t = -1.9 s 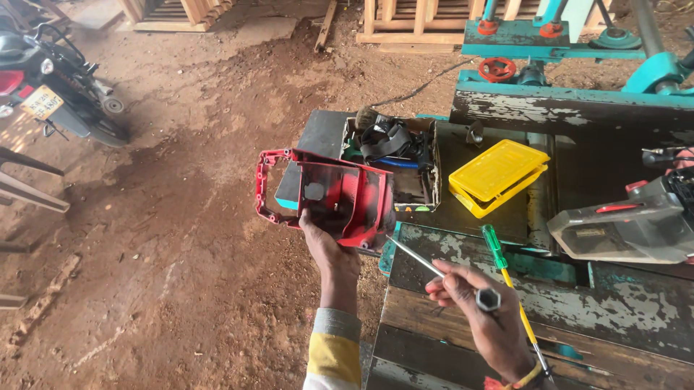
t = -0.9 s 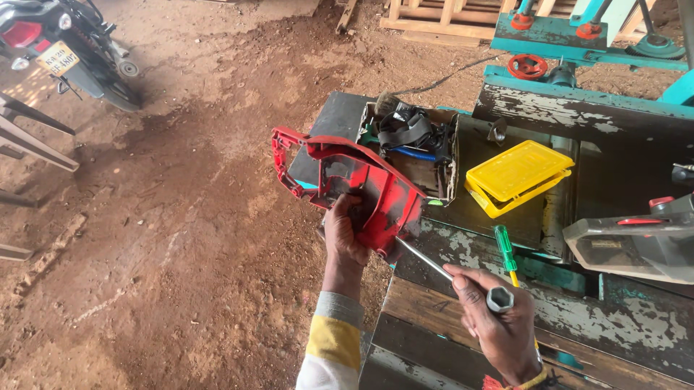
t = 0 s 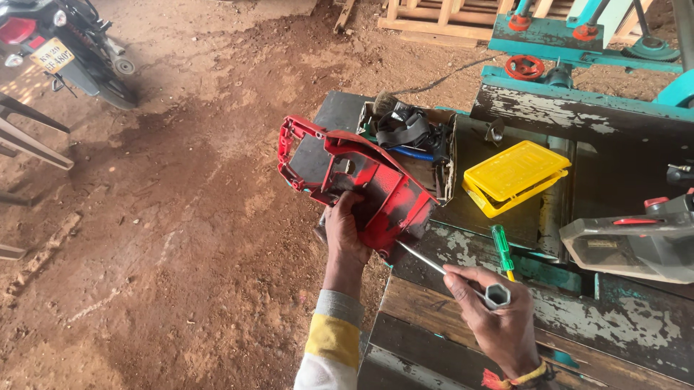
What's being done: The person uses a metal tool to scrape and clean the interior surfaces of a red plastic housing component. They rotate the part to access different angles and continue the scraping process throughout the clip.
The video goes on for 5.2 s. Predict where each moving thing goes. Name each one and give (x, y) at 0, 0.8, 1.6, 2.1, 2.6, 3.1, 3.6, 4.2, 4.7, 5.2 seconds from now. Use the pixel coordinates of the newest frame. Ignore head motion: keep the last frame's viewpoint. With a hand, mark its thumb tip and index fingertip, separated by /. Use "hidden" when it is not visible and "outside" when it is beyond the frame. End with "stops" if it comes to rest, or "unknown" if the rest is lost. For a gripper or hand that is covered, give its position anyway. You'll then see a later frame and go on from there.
red plastic housing cover: (361, 188) (358, 187) (354, 189) (355, 190) (357, 186) (362, 185) (363, 187) (364, 187) (352, 190) (342, 196)
metal socket wrench with screwdriver tip: (449, 274) (454, 271) (454, 273) (448, 279) (442, 284) (439, 284) (439, 282) (441, 280) (457, 279) (446, 283)
left hand: (358, 195)/(355, 189) (357, 195)/(357, 192) (353, 196)/(350, 192) (352, 197)/(345, 190) (351, 195)/(340, 191) (353, 193)/(346, 191) (355, 195)/(345, 190) (355, 194)/(343, 187) (347, 195)/(334, 194) (341, 199)/(325, 197)
right hand: (451, 283)/(447, 270) (458, 278)/(452, 268) (457, 280)/(451, 272) (454, 287)/(452, 277) (448, 293)/(445, 281) (443, 294)/(442, 283) (443, 293)/(443, 279) (446, 289)/(446, 276) (466, 284)/(459, 279) (452, 286)/(444, 287)

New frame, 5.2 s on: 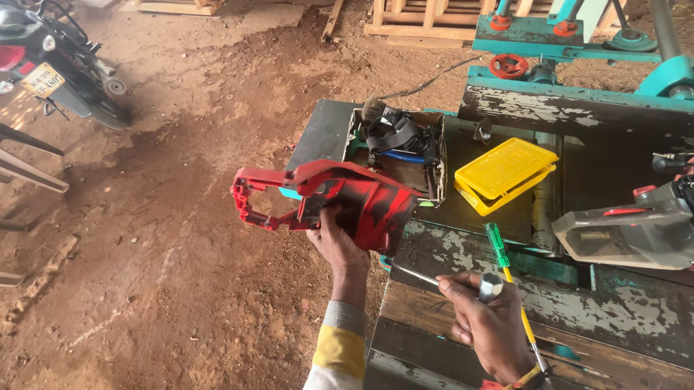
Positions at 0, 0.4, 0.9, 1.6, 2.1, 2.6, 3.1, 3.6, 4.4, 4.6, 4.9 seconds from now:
red plastic housing cover: (334, 202) (339, 202) (331, 207) (328, 199) (328, 196) (327, 196) (331, 193) (340, 189) (343, 186) stops
metal socket wrench with screwdriver tip: (440, 283) (449, 266) (447, 279) (440, 276) (441, 278) (440, 275) (432, 280) (453, 252) (415, 269) stops
left hand: (333, 205)/(318, 203) (340, 207)/(326, 205) (329, 209)/(313, 214) (325, 209)/(316, 213) (326, 206)/(317, 208) (323, 206)/(314, 211) (330, 205)/(319, 206) (334, 211)/(324, 196) (336, 204)/(329, 191) (339, 211)/(330, 193) (342, 211)/(333, 200)
right hand: (446, 285)/(439, 287) (456, 268)/(447, 263) (453, 283)/(443, 276) (448, 286)/(438, 273) (450, 284)/(440, 273) (454, 276)/(439, 275) (446, 292)/(434, 277) (451, 274)/(454, 244) (421, 289)/(416, 264) (419, 291)/(413, 265) (418, 294)/(411, 268)

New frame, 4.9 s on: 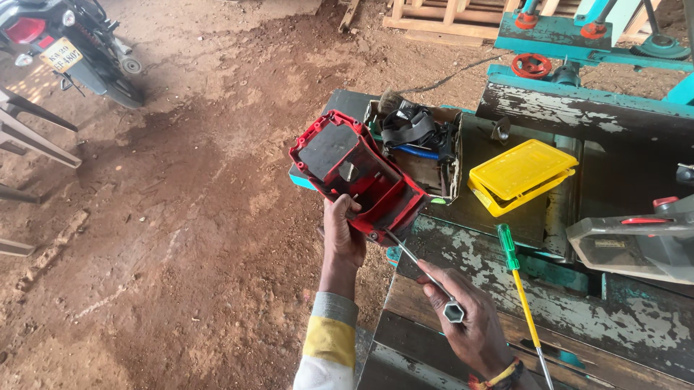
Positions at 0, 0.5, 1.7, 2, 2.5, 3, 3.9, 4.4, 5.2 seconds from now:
red plastic housing cover: (359, 180) (362, 176) (366, 178) (367, 177) (371, 178) (389, 181) (394, 186) stops
metal socket wrench with screwdriver tip: (422, 268) (424, 263) (429, 265) (434, 262) (446, 258) (456, 237) (459, 235) (465, 228) (438, 263)
left hand: (352, 203)/(343, 191) (362, 200)/(346, 170) (363, 202)/(351, 172) (365, 204)/(352, 170) (365, 196)/(358, 176) (366, 193)/(376, 185) (367, 191)/(377, 185) (369, 193)/(380, 187) (370, 192)/(381, 189)
right hand: (427, 290)/(420, 263) (431, 289)/(422, 269) (436, 289)/(428, 273) (441, 283)/(435, 269) (452, 282)/(448, 267) (458, 257)/(459, 234) (478, 273)/(467, 232) (476, 249)/(476, 228) (448, 271)/(436, 263)

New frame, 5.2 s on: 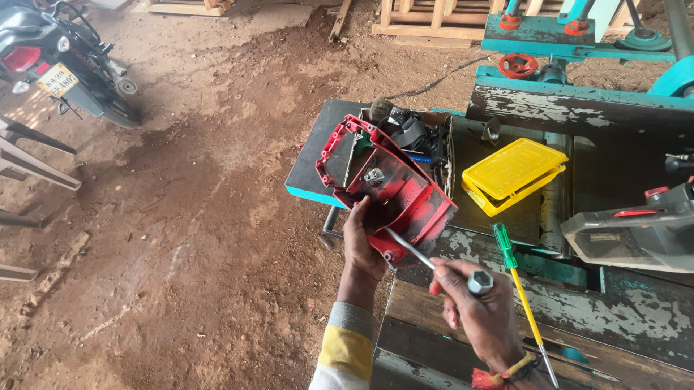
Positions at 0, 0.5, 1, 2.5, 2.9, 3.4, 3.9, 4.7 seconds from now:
red plastic housing cover: (385, 192) (390, 192) (390, 192) (393, 192) (395, 192) stops
left hand: (363, 198)/(374, 194) (370, 199)/(380, 194) (368, 198)/(385, 195) (371, 200)/(382, 195) (373, 200)/(390, 197) stops
right hand: (442, 272)/(431, 265) (440, 271)/(428, 265) (440, 273)/(429, 267) (450, 269)/(438, 266) (446, 273)/(437, 271) (445, 275)/(442, 265) (455, 272)/(452, 263) (451, 272)/(451, 262)

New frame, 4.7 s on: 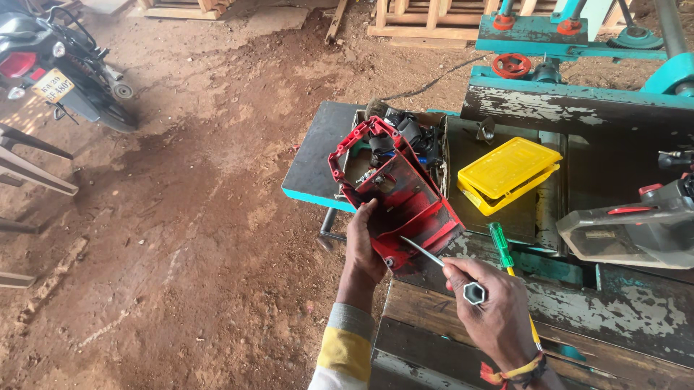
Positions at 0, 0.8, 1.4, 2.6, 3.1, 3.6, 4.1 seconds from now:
metal socket wrench with screwdriver tip: (438, 261) (437, 259) (452, 243) (445, 255) (450, 250) (439, 258) (438, 260)
right hand: (448, 272)/(447, 262) (446, 271)/(443, 260) (460, 259)/(459, 240) (452, 268)/(450, 252) (459, 267)/(456, 248) (448, 269)/(443, 255) (445, 276)/(445, 261)

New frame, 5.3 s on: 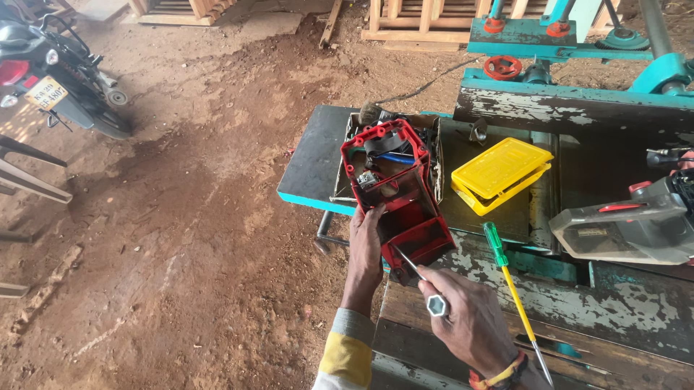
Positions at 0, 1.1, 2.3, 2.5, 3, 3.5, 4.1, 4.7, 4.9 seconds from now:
metal socket wrench with screwdriver tip: (416, 272) (440, 246) (438, 258) (453, 247) (426, 265) (456, 245) (450, 251) (431, 264) (452, 252)
right hand: (423, 287)/(421, 272) (451, 269)/(448, 249) (444, 274)/(440, 254) (458, 264)/(456, 244) (433, 283)/(426, 258) (462, 265)/(460, 245) (454, 269)/(451, 246) (438, 282)/(432, 260) (455, 268)/(452, 248)

